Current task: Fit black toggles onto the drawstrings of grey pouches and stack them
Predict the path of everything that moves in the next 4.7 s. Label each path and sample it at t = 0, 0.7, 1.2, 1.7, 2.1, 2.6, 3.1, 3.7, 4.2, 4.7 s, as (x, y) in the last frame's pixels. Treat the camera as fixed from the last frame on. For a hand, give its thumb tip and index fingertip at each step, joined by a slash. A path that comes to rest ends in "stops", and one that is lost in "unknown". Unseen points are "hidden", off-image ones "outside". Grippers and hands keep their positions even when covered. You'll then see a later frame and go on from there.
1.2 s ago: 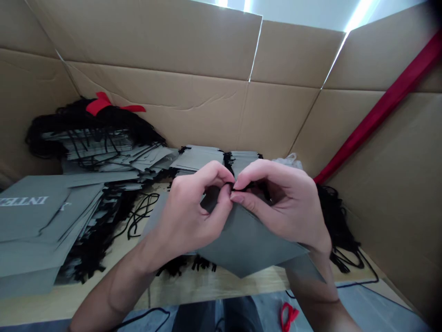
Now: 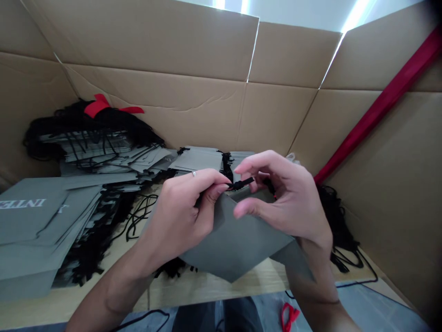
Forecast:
grey INTEX drawstring pouch: (233, 240) (230, 248) (224, 248) (223, 234) (220, 237) (221, 238) (216, 238) (218, 252) (218, 245) (215, 240)
grey INTEX drawstring pouch: (294, 256) (288, 248) (272, 248) (273, 234) (271, 232) (285, 245) (269, 236) (271, 231) (274, 235) (271, 232)
left hand: (220, 184)/(230, 192) (219, 189)/(230, 198) (219, 193)/(234, 206) (214, 186)/(227, 193) (214, 189)/(229, 199) (225, 191)/(233, 193) (215, 192)/(224, 207) (226, 192)/(225, 212) (226, 179)/(228, 178) (225, 183)/(229, 180)
right hand: (224, 212)/(236, 180) (222, 193)/(235, 194) (234, 194)/(248, 186) (255, 167)/(249, 187) (237, 178)/(251, 187) (220, 205)/(238, 193) (223, 185)/(234, 188) (239, 171)/(235, 172) (243, 179)/(271, 167) (244, 180)/(276, 175)

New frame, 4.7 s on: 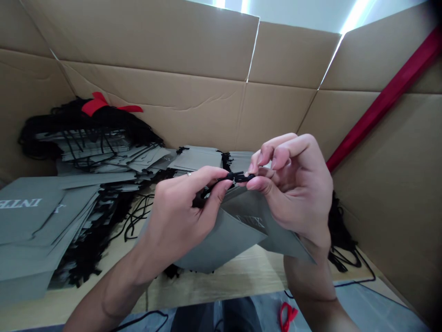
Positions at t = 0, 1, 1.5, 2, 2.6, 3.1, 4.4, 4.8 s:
grey INTEX drawstring pouch: (215, 240) (220, 240) (225, 254) (221, 260) (181, 251) (214, 227) (242, 268) (249, 249)
grey INTEX drawstring pouch: (273, 232) (272, 231) (264, 234) (268, 253) (245, 232) (279, 232) (265, 228) (264, 220)
left hand: (226, 183)/(229, 180) (223, 181)/(230, 181) (227, 184)/(237, 193) (229, 193)/(236, 211) (200, 221)/(196, 201) (223, 191)/(223, 201) (248, 182)/(244, 185) (248, 184)/(242, 185)
right hand: (246, 180)/(277, 175) (249, 174)/(258, 173) (233, 189)/(236, 184) (243, 179)/(245, 191) (223, 193)/(221, 197) (233, 181)/(236, 181) (233, 185)/(233, 181) (231, 188)/(237, 171)

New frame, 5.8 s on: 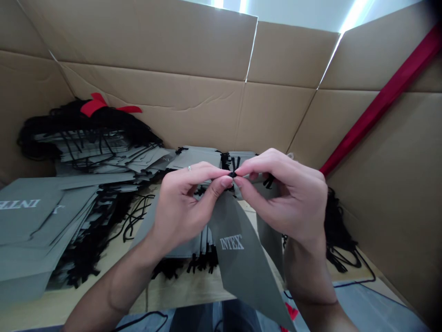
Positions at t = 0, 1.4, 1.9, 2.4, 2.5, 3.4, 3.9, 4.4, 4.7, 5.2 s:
grey INTEX drawstring pouch: (243, 258) (247, 253) (255, 281) (247, 262) (255, 271) (216, 285) (178, 254) (204, 239) (203, 244) (205, 249)
grey INTEX drawstring pouch: (271, 242) (283, 255) (286, 257) (274, 250) (275, 250) (261, 242) (255, 236) (269, 248) (261, 247) (278, 248)
left hand: (239, 182)/(239, 182) (222, 193)/(230, 201) (226, 202)/(231, 202) (225, 192)/(230, 197) (225, 193)/(228, 196) (226, 190)/(226, 193) (240, 192)/(241, 194) (222, 193)/(225, 202) (221, 192)/(222, 205) (228, 193)/(235, 196)
right hand: (237, 179)/(238, 183) (242, 191)/(237, 195) (240, 199)/(240, 196) (242, 192)/(242, 193) (242, 192)/(242, 194) (239, 189)/(243, 195) (240, 184)/(245, 191) (225, 210)/(225, 195) (227, 202)/(232, 197) (234, 196)/(245, 185)

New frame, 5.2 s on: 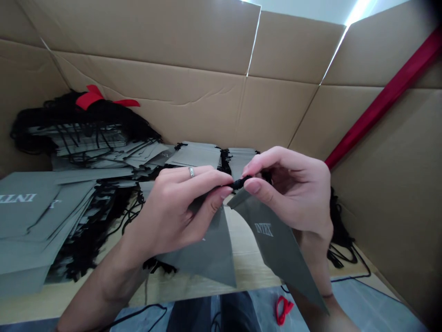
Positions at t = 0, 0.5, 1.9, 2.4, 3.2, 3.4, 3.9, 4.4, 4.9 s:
grey INTEX drawstring pouch: (204, 245) (207, 238) (260, 257) (236, 277) (225, 266) (219, 268) (208, 278) (206, 276) (211, 266)
grey INTEX drawstring pouch: (278, 244) (275, 245) (274, 235) (276, 239) (279, 245) (267, 240) (269, 253) (271, 237) (265, 245)
left hand: (228, 189)/(235, 192) (217, 188)/(223, 198) (221, 193)/(231, 195) (223, 192)/(228, 202) (218, 191)/(232, 195) (213, 191)/(227, 203) (217, 198)/(224, 222) (226, 183)/(222, 205) (228, 190)/(224, 211)
right hand: (234, 192)/(245, 181) (231, 197)/(242, 183) (220, 204)/(232, 195) (224, 189)/(224, 194) (229, 183)/(228, 191) (233, 180)/(232, 191) (249, 196)/(251, 200) (237, 190)/(242, 168) (224, 213)/(233, 189)

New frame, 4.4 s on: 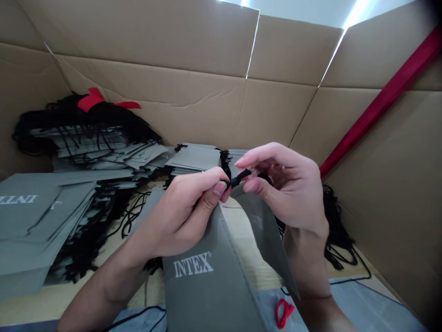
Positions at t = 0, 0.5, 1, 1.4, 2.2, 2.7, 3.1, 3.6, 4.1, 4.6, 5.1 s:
grey INTEX drawstring pouch: (204, 277) (209, 267) (220, 253) (205, 268) (197, 263) (197, 264) (192, 267) (191, 273) (185, 265) (188, 262) (189, 258)
grey INTEX drawstring pouch: (268, 238) (262, 245) (271, 253) (254, 242) (244, 244) (239, 249) (246, 253) (245, 253) (237, 246) (242, 239) (242, 243)
left hand: (224, 184)/(220, 206) (227, 191)/(222, 212) (219, 195)/(218, 218) (231, 186)/(223, 204) (230, 181)/(224, 186) (225, 188)/(233, 196) (226, 179)/(219, 198) (211, 195)/(220, 200) (230, 191)/(237, 178) (231, 185)/(229, 179) (231, 186)/(239, 178)
right hand: (234, 191)/(239, 169) (222, 214)/(230, 190) (231, 197)/(239, 194) (241, 180)/(235, 162) (242, 192)/(257, 175) (238, 196)/(237, 171) (234, 188)/(243, 178) (224, 200)/(216, 196) (239, 187)/(234, 180) (249, 175)/(249, 167) (246, 185)/(242, 171)

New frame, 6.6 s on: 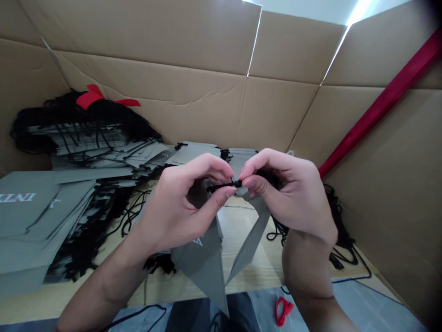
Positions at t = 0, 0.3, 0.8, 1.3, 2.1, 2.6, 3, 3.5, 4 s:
grey INTEX drawstring pouch: (200, 254) (207, 249) (218, 270) (214, 262) (203, 150) (235, 182) (190, 198) (175, 215) (175, 222)
grey INTEX drawstring pouch: (250, 240) (257, 245) (256, 232) (269, 267) (247, 206) (263, 246) (257, 253) (234, 242) (250, 225)
left hand: (232, 190)/(232, 182) (228, 185)/(233, 191) (227, 189)/(228, 203) (220, 190)/(242, 204) (188, 149)/(194, 148) (228, 212)/(238, 163) (164, 229)/(193, 208) (168, 248)/(187, 230) (172, 252)/(164, 211)
right hand: (237, 178)/(242, 185) (229, 197)/(237, 186) (234, 186)/(234, 189) (239, 183)/(248, 187) (233, 165)/(248, 158) (234, 180)/(246, 197) (215, 183)/(231, 197) (198, 208)/(205, 204) (217, 212)/(218, 204)

